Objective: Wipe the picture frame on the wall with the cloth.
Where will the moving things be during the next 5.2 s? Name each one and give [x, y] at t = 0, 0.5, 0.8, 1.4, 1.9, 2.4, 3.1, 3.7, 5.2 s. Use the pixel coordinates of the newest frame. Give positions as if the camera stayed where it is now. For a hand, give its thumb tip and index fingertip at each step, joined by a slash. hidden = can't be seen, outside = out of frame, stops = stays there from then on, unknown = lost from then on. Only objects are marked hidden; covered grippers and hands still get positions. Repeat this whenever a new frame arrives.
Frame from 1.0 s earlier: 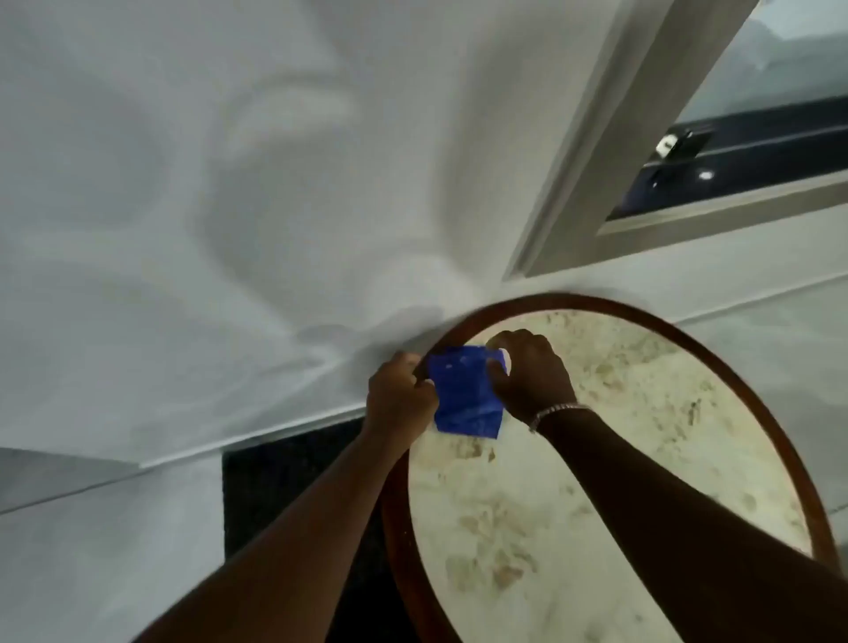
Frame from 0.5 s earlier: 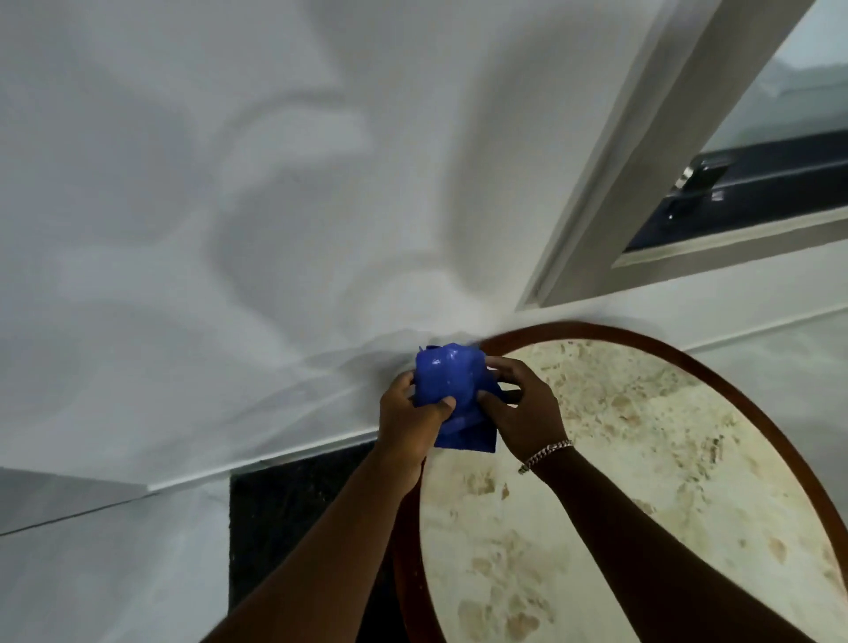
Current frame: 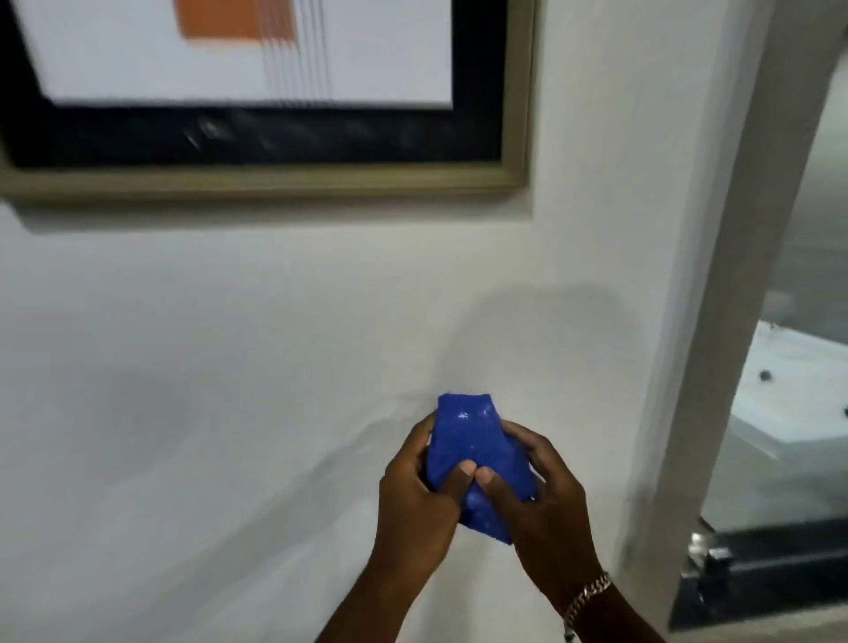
blue cloth: [474, 460] [448, 139] [435, 123] [435, 142] [381, 140] [348, 155] [296, 155] [225, 152] [374, 148]
left hand: [471, 456]/[449, 411] [428, 155]/[389, 101] [378, 122]/[379, 103] outside outside [209, 15]/outside [164, 14]/outside [161, 14]/outside outside
right hand: [483, 474]/[499, 432] [463, 168]/[487, 115] [409, 174]/[407, 127] [386, 166]/[413, 132] [329, 161]/[361, 125] [296, 174]/[327, 142] [244, 179]/[286, 144] [169, 166]/[208, 145] [321, 153]/[345, 143]

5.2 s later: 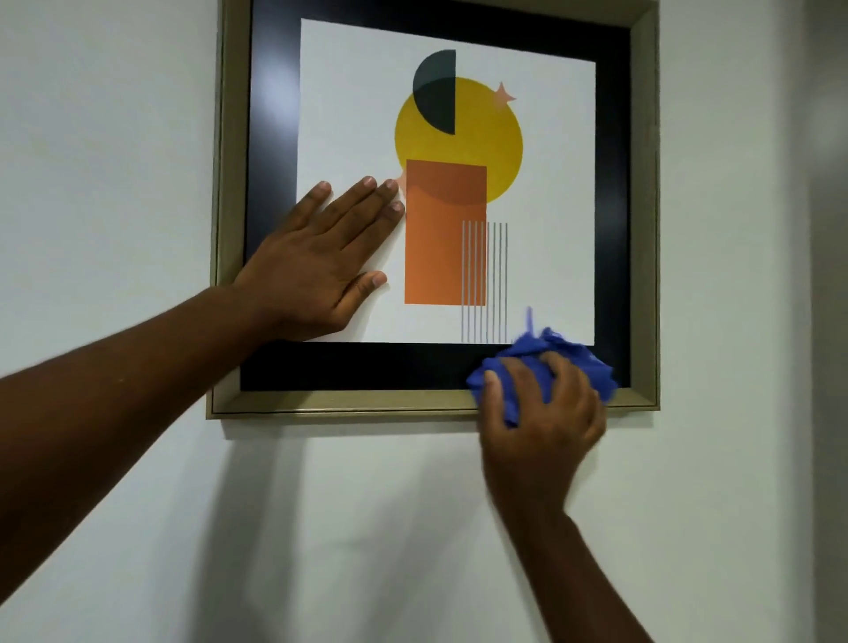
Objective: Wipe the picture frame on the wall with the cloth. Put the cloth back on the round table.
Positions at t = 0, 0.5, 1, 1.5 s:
blue cloth: [541, 375] [420, 382] [515, 520] outside
left hand: [379, 272]/[392, 198] [373, 296]/[389, 247] [514, 500]/[503, 474] outside
right hand: [495, 376]/[507, 365] [359, 418]/[393, 364] [535, 568]/[528, 504] outside

